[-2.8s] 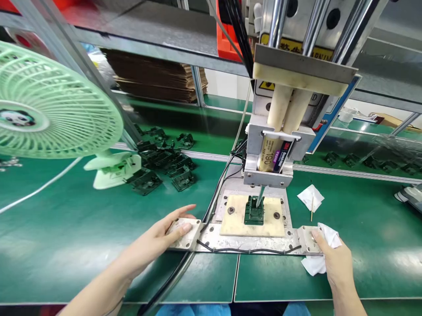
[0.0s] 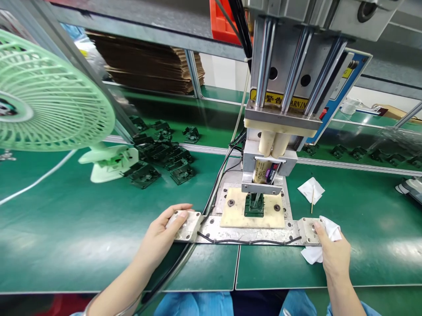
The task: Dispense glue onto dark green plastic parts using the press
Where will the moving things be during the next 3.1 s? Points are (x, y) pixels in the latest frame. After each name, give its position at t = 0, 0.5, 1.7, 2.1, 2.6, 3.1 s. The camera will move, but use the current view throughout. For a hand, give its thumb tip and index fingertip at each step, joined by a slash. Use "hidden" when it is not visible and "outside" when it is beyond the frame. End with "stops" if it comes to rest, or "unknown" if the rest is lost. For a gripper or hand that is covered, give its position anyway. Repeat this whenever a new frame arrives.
white wiping cloth: (329, 233) (331, 232) (332, 233) (331, 232) (293, 315) hidden
dark green plastic part: (254, 205) (254, 205) (256, 202) (250, 227) (257, 281) (258, 307)
left hand: (190, 210)/(191, 208) (191, 210)/(191, 208) (260, 216)/(254, 189) (265, 217)/(241, 223) (259, 304)/(273, 261) outside/(254, 285)
right hand: (314, 222)/(319, 222) (315, 222)/(321, 222) (315, 222)/(322, 222) (315, 221)/(321, 221) (283, 315)/(285, 312) unknown

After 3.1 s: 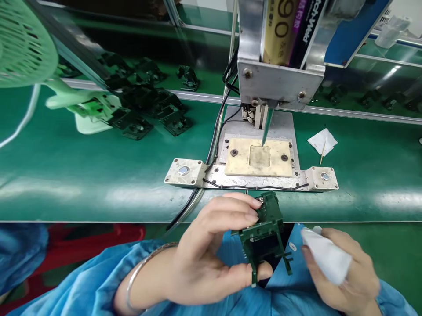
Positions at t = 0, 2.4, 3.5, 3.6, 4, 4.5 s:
white wiping cloth: hidden (330, 191) (331, 181) stops

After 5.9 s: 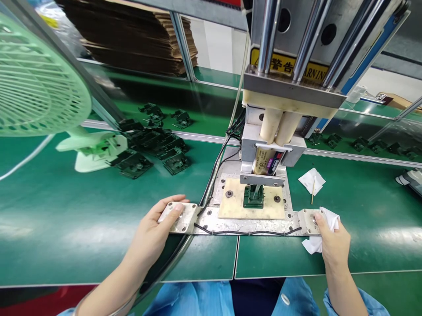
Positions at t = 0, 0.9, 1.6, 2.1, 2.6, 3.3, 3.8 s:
white wiping cloth: (328, 222) (330, 223) (329, 223) (328, 222) (327, 221) outside hidden
dark green plastic part: (253, 197) (253, 197) (253, 197) (253, 197) (247, 222) outside (247, 282)
left hand: (185, 202)/(185, 198) (193, 199)/(187, 197) (184, 202)/(184, 198) (252, 208)/(245, 175) (257, 204)/(249, 217) (269, 302)/outside outside/(251, 250)
right hand: (315, 212)/(318, 214) (316, 213)/(319, 214) (315, 213)/(319, 214) (315, 213)/(318, 215) (316, 212)/(318, 213) outside unknown

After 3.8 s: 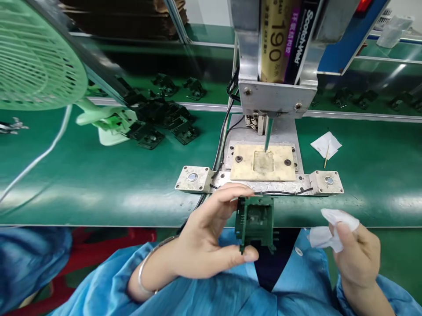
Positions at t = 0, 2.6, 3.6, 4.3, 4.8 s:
white wiping cloth: hidden (337, 196) (338, 188) (339, 184) (339, 184)

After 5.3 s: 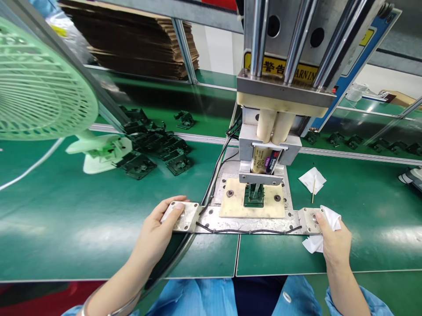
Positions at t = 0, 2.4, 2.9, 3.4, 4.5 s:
white wiping cloth: (329, 221) (331, 221) (330, 222) (329, 221) (271, 310)
dark green plastic part: (254, 196) (254, 196) (256, 193) (252, 214) (270, 290)
right hand: (316, 212)/(320, 213) (317, 212)/(323, 213) (316, 212)/(321, 213) (315, 212)/(320, 212) (275, 313)/outside

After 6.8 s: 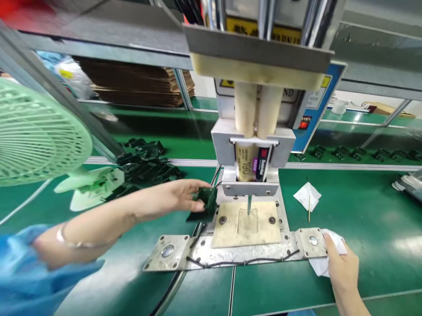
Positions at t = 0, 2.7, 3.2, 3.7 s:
white wiping cloth: (332, 247) hidden (316, 226) (325, 244)
dark green plastic part: (204, 204) hidden hidden (249, 222)

